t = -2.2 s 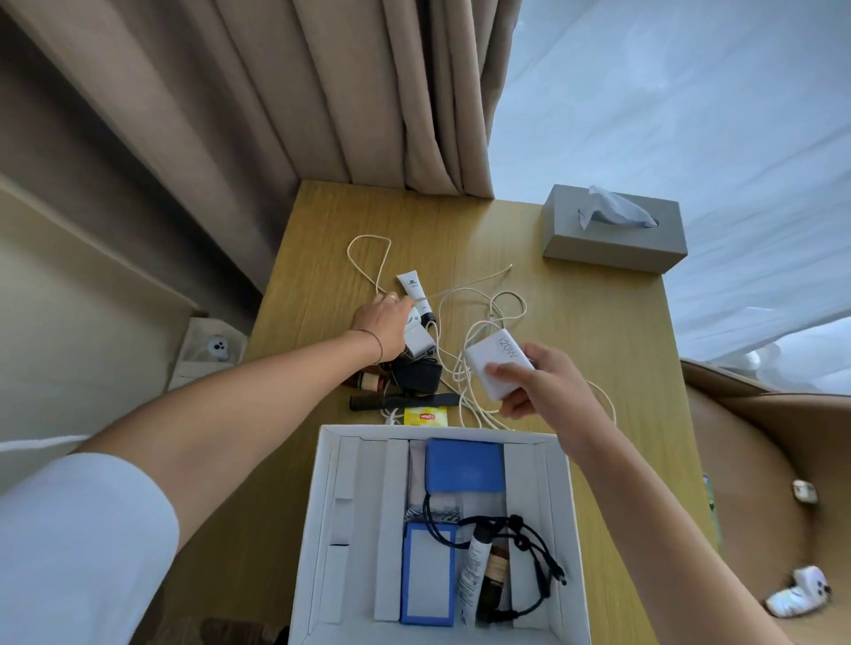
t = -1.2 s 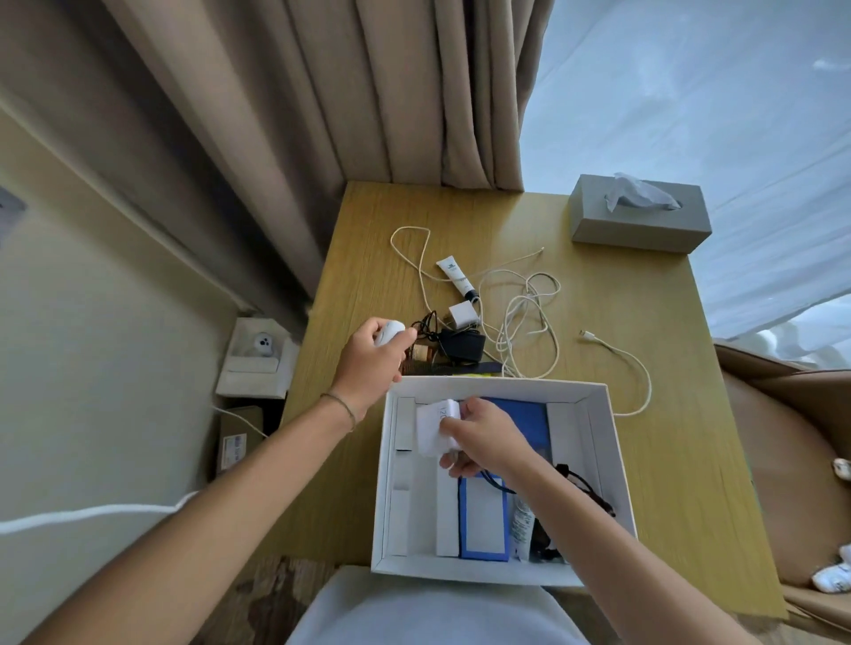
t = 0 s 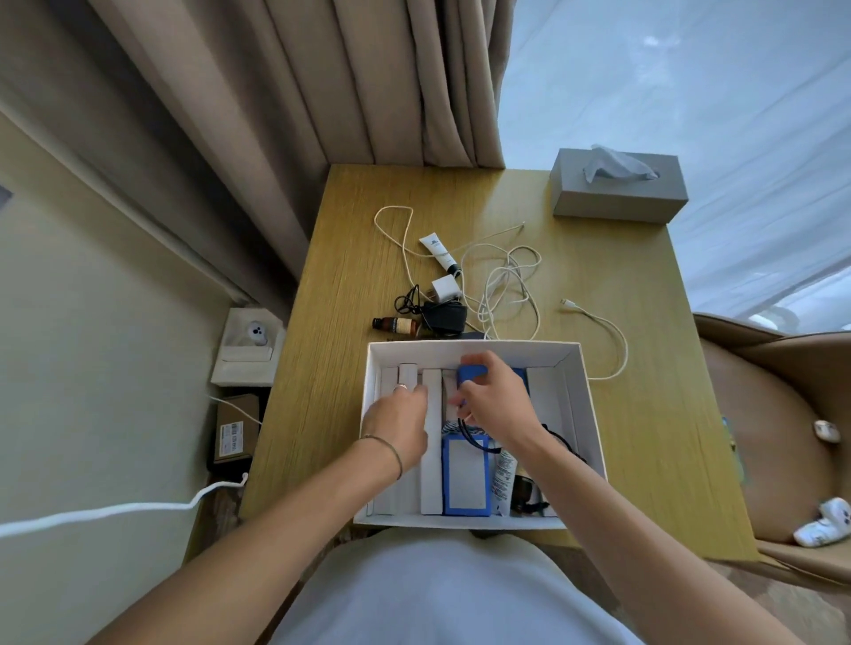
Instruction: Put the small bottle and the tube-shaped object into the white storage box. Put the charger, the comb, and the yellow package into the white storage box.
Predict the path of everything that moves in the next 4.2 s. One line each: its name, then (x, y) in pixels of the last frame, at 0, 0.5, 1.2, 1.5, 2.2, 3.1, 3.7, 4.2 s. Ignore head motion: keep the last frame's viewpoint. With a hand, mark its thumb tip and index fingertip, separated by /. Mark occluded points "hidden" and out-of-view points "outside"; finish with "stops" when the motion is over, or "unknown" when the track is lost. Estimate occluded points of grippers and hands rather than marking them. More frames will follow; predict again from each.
small brown bottle: (398, 326) (398, 326) (398, 326) (397, 324) (406, 331) (389, 299) (432, 418) (421, 496)
black power adapter with cord: (444, 317) (444, 317) (433, 316) (428, 321) (446, 276) (491, 340) (513, 413) (509, 408)
left hand: (418, 423)/(419, 393) (431, 401)/(427, 390) (389, 306)/(392, 299) (371, 312)/(374, 308) (400, 320)/(404, 301) (392, 297)/(394, 271) (438, 420)/(446, 400) (413, 472)/(420, 464)
right hand: (464, 386)/(464, 358) (482, 369)/(467, 352) (451, 311)/(443, 298) (446, 315)/(441, 301) (432, 271)/(442, 274) (486, 338)/(473, 337) (521, 432)/(519, 411) (524, 423)/(507, 382)

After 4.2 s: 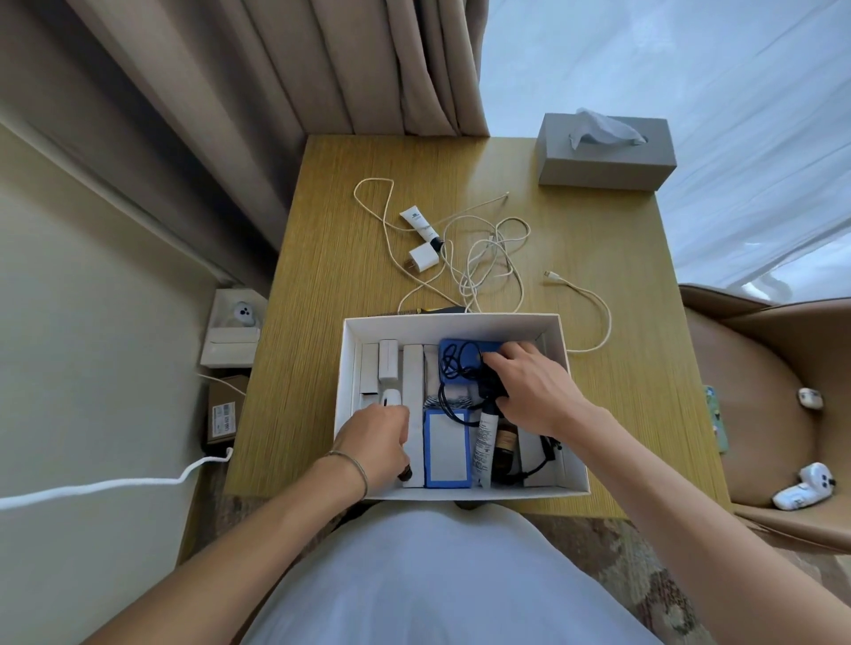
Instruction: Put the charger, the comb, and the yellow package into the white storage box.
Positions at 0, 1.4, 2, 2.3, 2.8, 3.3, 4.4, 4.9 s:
black power adapter with cord: (489, 382) (508, 384) stops
small white charger: (424, 257) (425, 256) (425, 261) (404, 252) (374, 252) (370, 252) (430, 370) (427, 402)
white tube with black cap: (422, 226) (422, 226) (422, 226) (422, 226) (416, 221) (411, 220) (475, 473) (480, 471)
left hand: (393, 446)/(400, 439) (411, 259)/(416, 244) (420, 260)/(420, 222) (399, 243)/(400, 218) (366, 235)/(376, 231) (358, 225)/(372, 242) (435, 374)/(429, 351) (441, 406)/(414, 393)
right hand: (503, 395)/(487, 356) (485, 256)/(463, 259) (467, 238)/(449, 243) (446, 226)/(441, 233) (430, 230)/(433, 231) (401, 215)/(416, 232) (519, 464)/(526, 456) (489, 382)/(483, 394)

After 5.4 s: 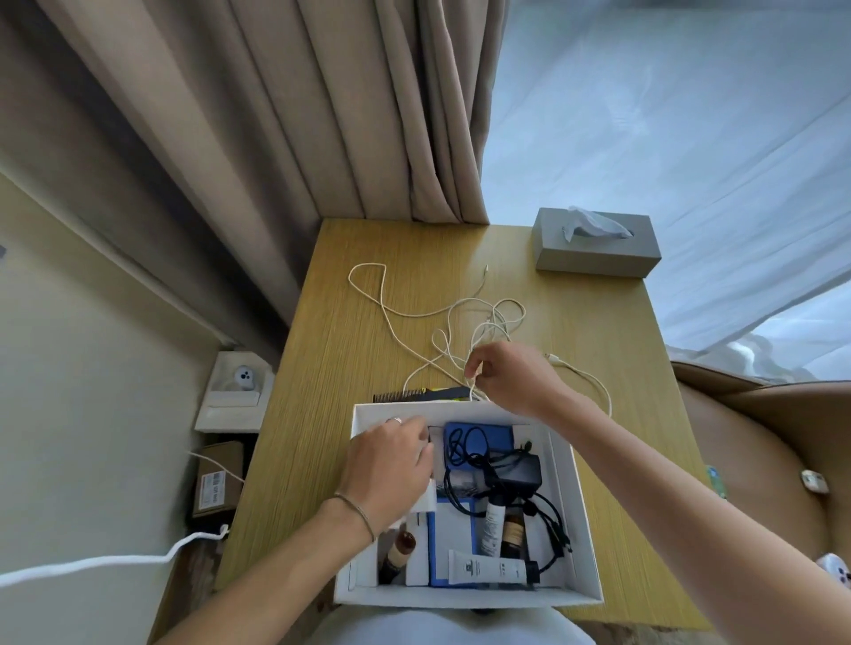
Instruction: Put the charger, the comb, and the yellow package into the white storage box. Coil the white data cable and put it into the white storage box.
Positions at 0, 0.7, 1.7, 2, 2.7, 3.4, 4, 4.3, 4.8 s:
black comb: (422, 395) (402, 386) (473, 328) (476, 333) (464, 351) (464, 539) (482, 544) stops
yellow tea packet: (438, 402) (438, 402) (433, 412) (417, 411) (405, 370) (404, 443) (445, 492) (466, 503) (466, 503)
left hand: (426, 436)/(424, 440) (367, 363)/(370, 366) (465, 409)/(438, 360) (439, 408)/(440, 380) (390, 363)/(415, 339) (396, 427)/(398, 426) (441, 494)/(449, 463) (437, 471)/(447, 465) (505, 377)/(517, 377)
right hand: (483, 373)/(464, 377) (436, 382)/(439, 379) (482, 345)/(482, 348) (486, 349)/(487, 354) (480, 375)/(482, 383) (504, 536)/(501, 540) (517, 509)/(502, 519) (520, 459)/(504, 460) (602, 383)/(602, 371)

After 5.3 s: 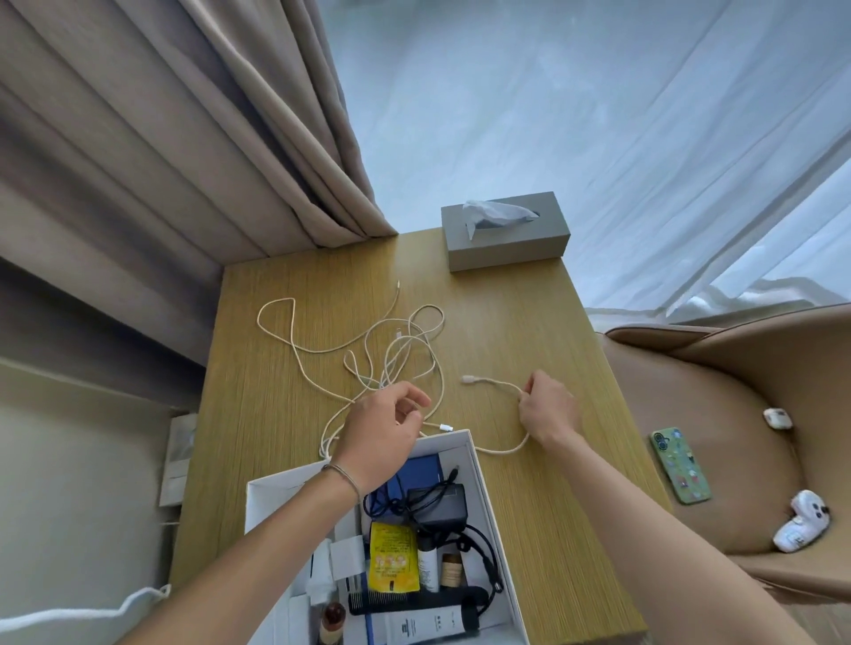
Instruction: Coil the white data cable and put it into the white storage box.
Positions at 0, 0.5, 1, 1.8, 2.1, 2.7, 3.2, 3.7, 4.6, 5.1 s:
thick white data cable: (524, 432) (435, 396) (232, 360) (79, 328) (1, 311) (63, 439) (286, 556) (346, 580) (387, 565) (387, 565)
long white data cable: (400, 354) (400, 354) (400, 354) (400, 354) (400, 354) (400, 354) (400, 354) (400, 354) (400, 354) (365, 353)
left hand: (415, 409)/(429, 407) (433, 372)/(423, 390) (40, 346)/(27, 364) outside (8, 406)/(26, 406) (127, 410)/(115, 441) (309, 507)/(346, 571) (349, 561)/(365, 610) (295, 477)/(303, 481) (369, 396)/(376, 399)
right hand: (523, 388)/(528, 394) (420, 365)/(430, 362) (385, 367)/(387, 378) (311, 385)/(320, 406) (303, 375)/(312, 408) (274, 464)/(287, 482) (290, 502)/(304, 505) (371, 523)/(385, 531) (387, 463)/(386, 470) (436, 369)/(422, 371)

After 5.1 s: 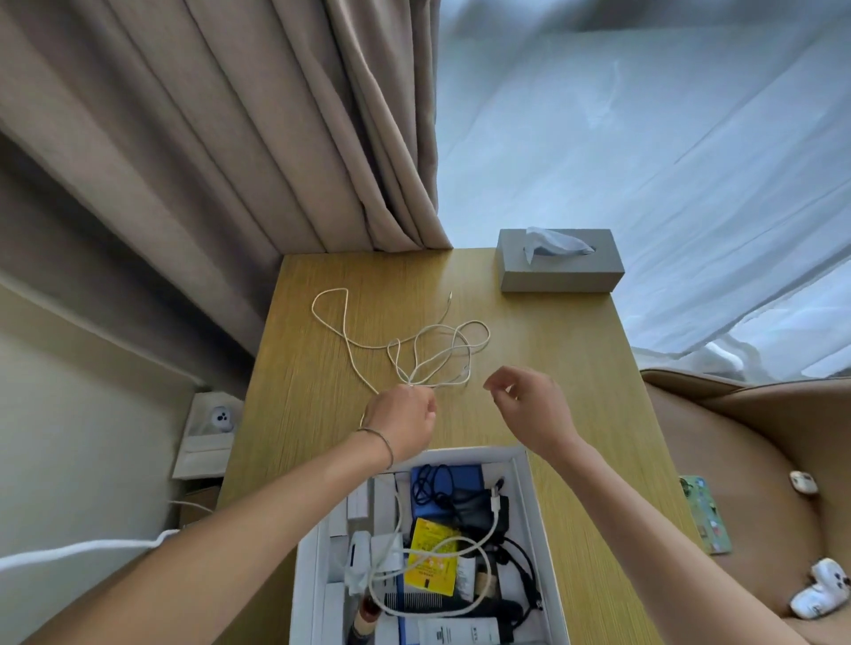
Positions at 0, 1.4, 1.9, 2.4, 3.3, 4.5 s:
long white data cable: (428, 362) (439, 395) (372, 353) (372, 313) (376, 406) (386, 421)
left hand: (428, 404)/(431, 408) (451, 340)/(443, 358) (277, 234)/(299, 243) (295, 337)/(289, 284) (281, 362)/(282, 400) (351, 390)/(400, 444)
right hand: (497, 387)/(483, 387) (446, 351)/(438, 334) (359, 360)/(364, 392) (411, 347)/(408, 382) (449, 375)/(461, 406) (402, 372)/(406, 393)

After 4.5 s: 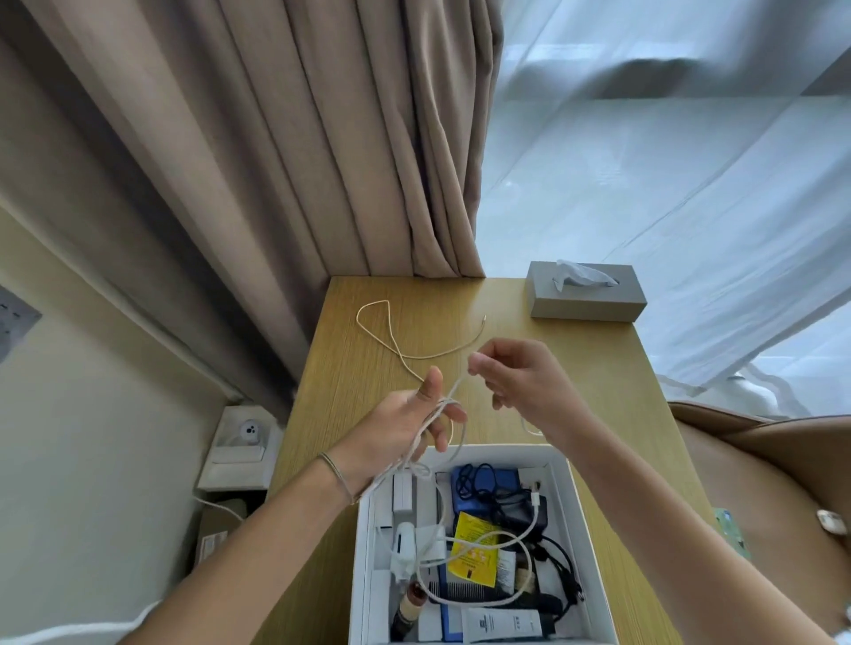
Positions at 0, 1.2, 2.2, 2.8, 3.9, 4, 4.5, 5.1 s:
long white data cable: (431, 420) (443, 529) (451, 556) stops
thin white data cable: (399, 354) (399, 354) (399, 354) (399, 347) (423, 348) (427, 332) (445, 321) (451, 411)
left hand: (435, 362)/(463, 422) (419, 502)/(433, 508) (409, 407)/(419, 389) (380, 364)/(395, 351) (415, 348)/(413, 361) (418, 331)/(418, 347) (436, 296)/(444, 291) (373, 381)/(397, 392)
right hand: (468, 358)/(470, 376) (504, 509)/(504, 526) (484, 406)/(471, 410) (458, 359)/(443, 358) (442, 359)/(444, 323) (442, 341)/(440, 316) (423, 353)/(433, 303) (474, 434)/(454, 432)

